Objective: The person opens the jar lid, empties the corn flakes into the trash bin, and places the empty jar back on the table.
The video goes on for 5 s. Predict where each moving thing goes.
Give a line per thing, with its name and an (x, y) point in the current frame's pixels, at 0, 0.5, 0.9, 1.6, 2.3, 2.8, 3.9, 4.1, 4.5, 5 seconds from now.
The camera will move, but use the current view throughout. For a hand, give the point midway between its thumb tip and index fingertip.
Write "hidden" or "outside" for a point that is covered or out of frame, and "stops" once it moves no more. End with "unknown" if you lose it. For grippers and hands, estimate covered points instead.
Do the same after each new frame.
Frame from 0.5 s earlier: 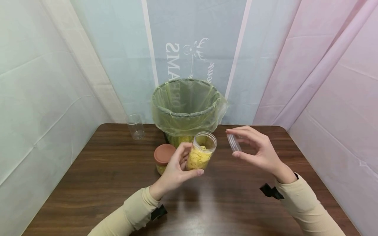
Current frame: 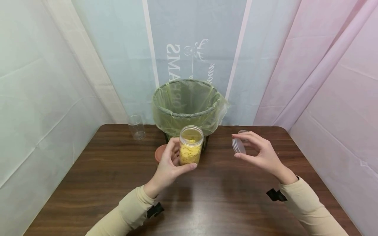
tall clear plastic jar: (191, 147) (184, 145) (178, 143) (168, 140) (154, 139) (149, 138) (148, 139) (148, 138) stops
clear plastic screw lid: (239, 147) (243, 146) (243, 145) (245, 144) stops
left hand: (194, 154) (188, 152) (183, 150) (172, 147) (159, 145) (153, 145) stops
right hand: (239, 147) (243, 146) (243, 146) (244, 144) (248, 146) (250, 146) (251, 145) (250, 145) (250, 145) (252, 141)

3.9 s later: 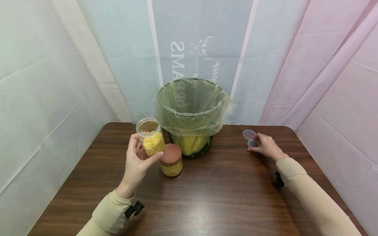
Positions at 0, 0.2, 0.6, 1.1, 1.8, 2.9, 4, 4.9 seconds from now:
tall clear plastic jar: (151, 138) (151, 138) (151, 137) (154, 137) (154, 130) (153, 120) (157, 113) (160, 102)
left hand: (157, 145) (156, 145) (157, 144) (158, 144) (159, 137) (158, 126) (159, 118) (156, 106)
right hand: (256, 145) (255, 145) (255, 145) (257, 141) (252, 137) (241, 116) (224, 102) (224, 102)

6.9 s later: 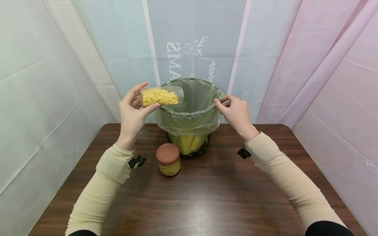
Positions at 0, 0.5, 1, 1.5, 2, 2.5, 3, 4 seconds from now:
left hand: (154, 93) (154, 92) (153, 91) (152, 92) (152, 90) (153, 89) (153, 87) (153, 84)

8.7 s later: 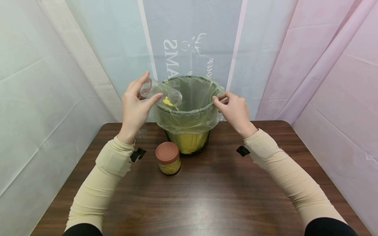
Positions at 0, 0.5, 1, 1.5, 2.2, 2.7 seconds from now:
tall clear plastic jar: (161, 92) (165, 92) (166, 95) (164, 90) (168, 94) (174, 92)
left hand: (157, 82) (168, 87) (174, 94) (161, 80) (164, 79) (183, 84)

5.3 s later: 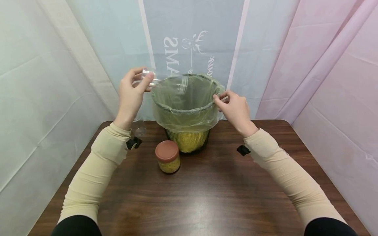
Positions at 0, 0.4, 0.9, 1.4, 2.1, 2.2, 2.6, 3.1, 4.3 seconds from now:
tall clear plastic jar: (165, 83) (163, 86) (162, 88) (166, 82) (162, 88) (162, 88) (163, 88) (163, 89) (145, 85)
left hand: (155, 71) (157, 73) (159, 77) (154, 71) (157, 80) (157, 82) (156, 88) (158, 90) (148, 97)
right hand: (219, 97) (219, 97) (219, 97) (219, 97) (219, 97) (219, 97) (220, 95) (225, 95) (232, 101)

